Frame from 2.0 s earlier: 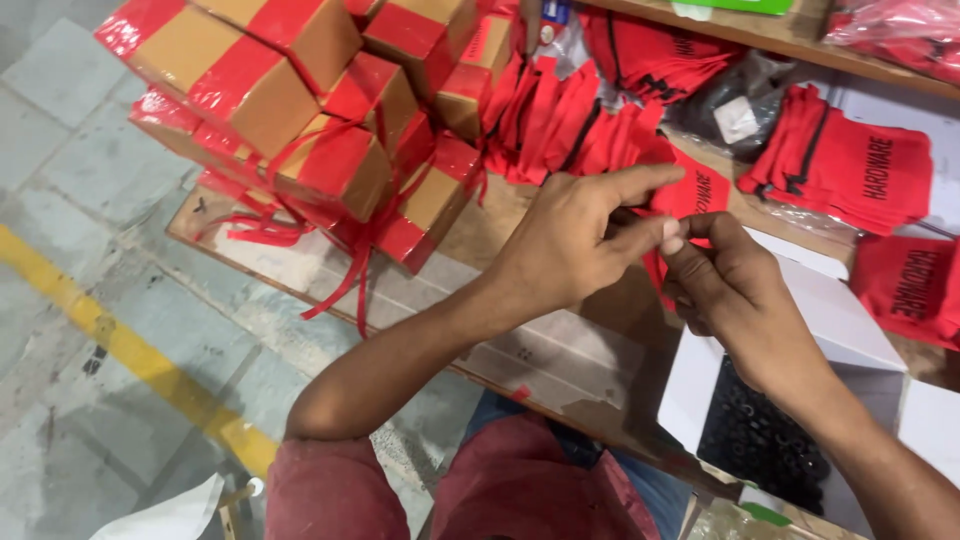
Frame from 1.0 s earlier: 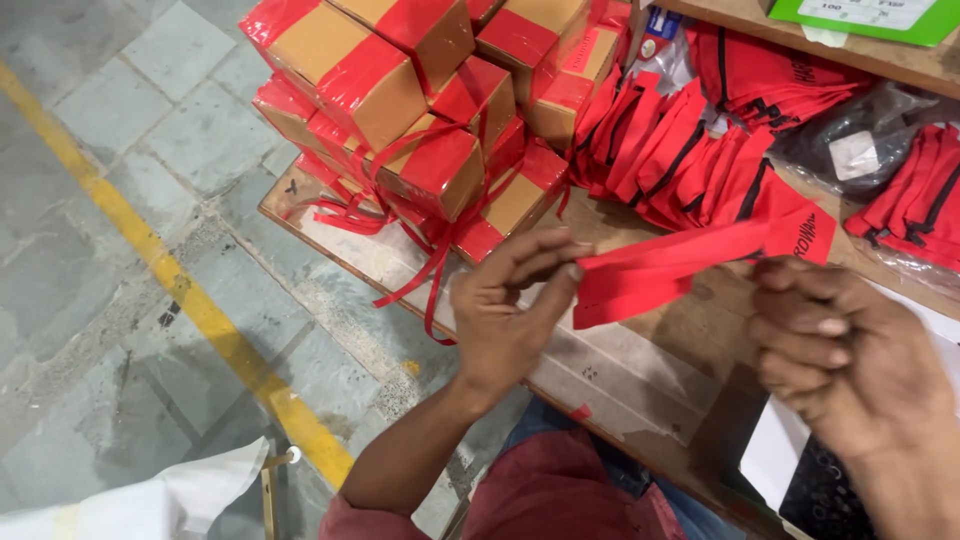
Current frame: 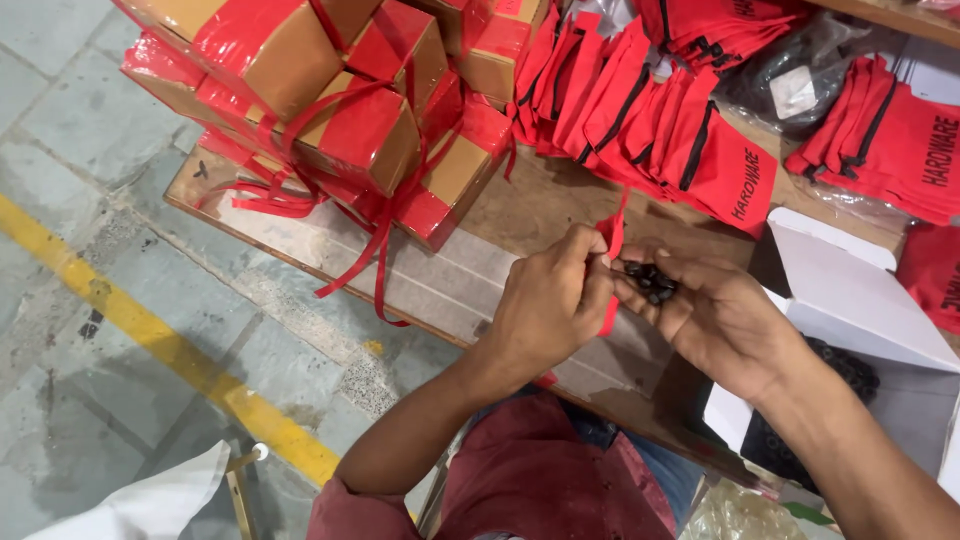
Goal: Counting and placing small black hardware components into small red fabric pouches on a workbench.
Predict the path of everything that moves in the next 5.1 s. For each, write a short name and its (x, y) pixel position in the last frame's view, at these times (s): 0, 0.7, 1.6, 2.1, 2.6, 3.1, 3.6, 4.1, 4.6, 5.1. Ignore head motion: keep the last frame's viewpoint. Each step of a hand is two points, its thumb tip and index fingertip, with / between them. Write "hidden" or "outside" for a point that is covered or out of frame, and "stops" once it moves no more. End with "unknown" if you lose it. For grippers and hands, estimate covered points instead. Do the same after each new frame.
red fabric hardware pouch: (610, 247) (626, 246) (635, 255) (698, 231) (801, 98) hidden hidden hidden hidden hidden
handful of small black nuts: hidden hidden hidden hidden hidden hidden hidden hidden (834, 423) (818, 402)
left hand: (603, 265)/(597, 252) (630, 279)/(633, 235) (623, 265)/(625, 225) (669, 227)/(671, 174) (584, 270)/(583, 234) (580, 301)/(582, 276) (634, 326)/(640, 309) (631, 332)/(638, 317) (641, 328)/(648, 314) (657, 330)/(669, 317)
right hand: (669, 256)/(644, 246) (655, 249)/(637, 245) (701, 216)/(623, 247) (695, 277)/(722, 210) (796, 172)/(807, 125) (919, 307)/(895, 289) (811, 437)/(806, 349) (794, 460)/(770, 395) (824, 430)/(811, 406) (842, 390)/(809, 371)

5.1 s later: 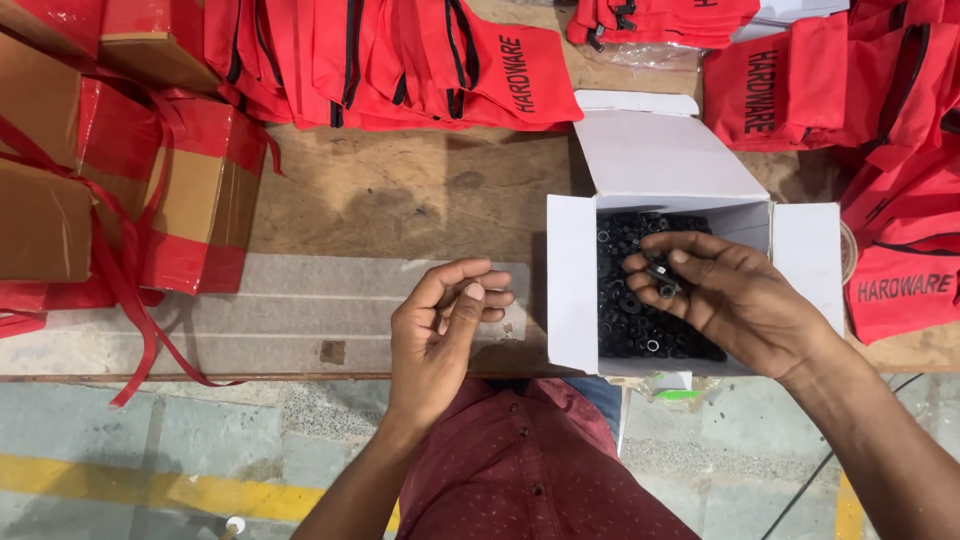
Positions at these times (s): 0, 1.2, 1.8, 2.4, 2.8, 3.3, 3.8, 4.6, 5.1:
handful of small black nuts: (663, 276) hidden hidden hidden (695, 282) (689, 282) hidden hidden (736, 271)
left hand: (476, 290)/(489, 265) (476, 292)/(487, 271) (476, 296)/(487, 274) (470, 297)/(482, 276) (477, 294)/(489, 275) (477, 296)/(487, 276) (475, 295)/(486, 276) (454, 300)/(464, 279) (478, 287)/(495, 264)
right hand: (678, 256)/(648, 247) (680, 261)/(655, 250) (628, 289)/(635, 261) (629, 291)/(642, 280) (693, 252)/(682, 276) (711, 239)/(702, 273) (700, 244)/(681, 238) (669, 248)/(694, 239) (714, 228)/(750, 275)

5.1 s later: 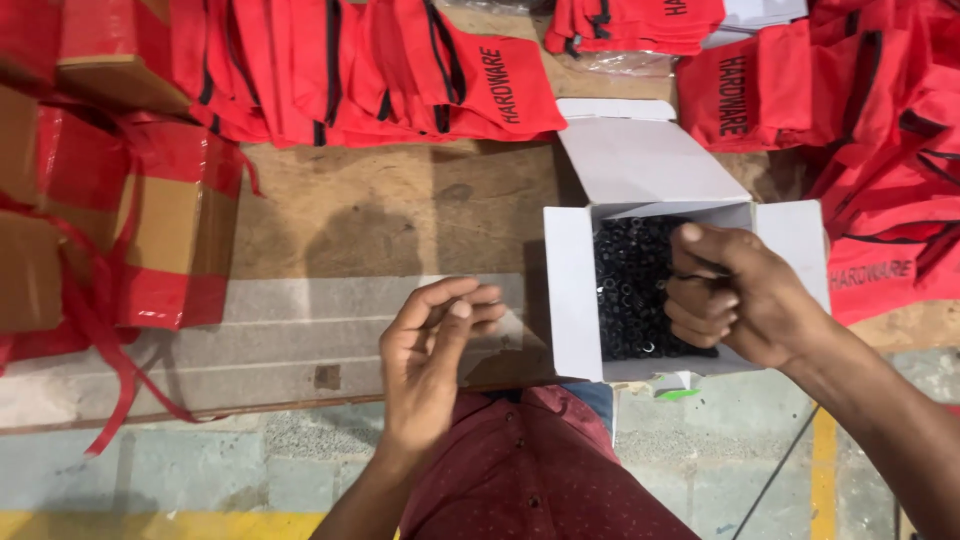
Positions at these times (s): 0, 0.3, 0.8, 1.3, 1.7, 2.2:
handful of small black nuts: (708, 274) (617, 291) (444, 323) (456, 319) (466, 305) (474, 307)
large black washer: hidden hidden (431, 346) (506, 323) hidden hidden
left hand: (460, 306)/(476, 281) (438, 298)/(496, 257) (381, 288)/(447, 236) (378, 290)/(458, 237) (455, 313)/(463, 238) (458, 314)/(472, 235)
right hand: (685, 235)/(720, 277) (581, 271)/(618, 319) (476, 337)/(449, 309) (525, 350)/(509, 313) (658, 326)/(651, 295) (698, 213)/(592, 242)

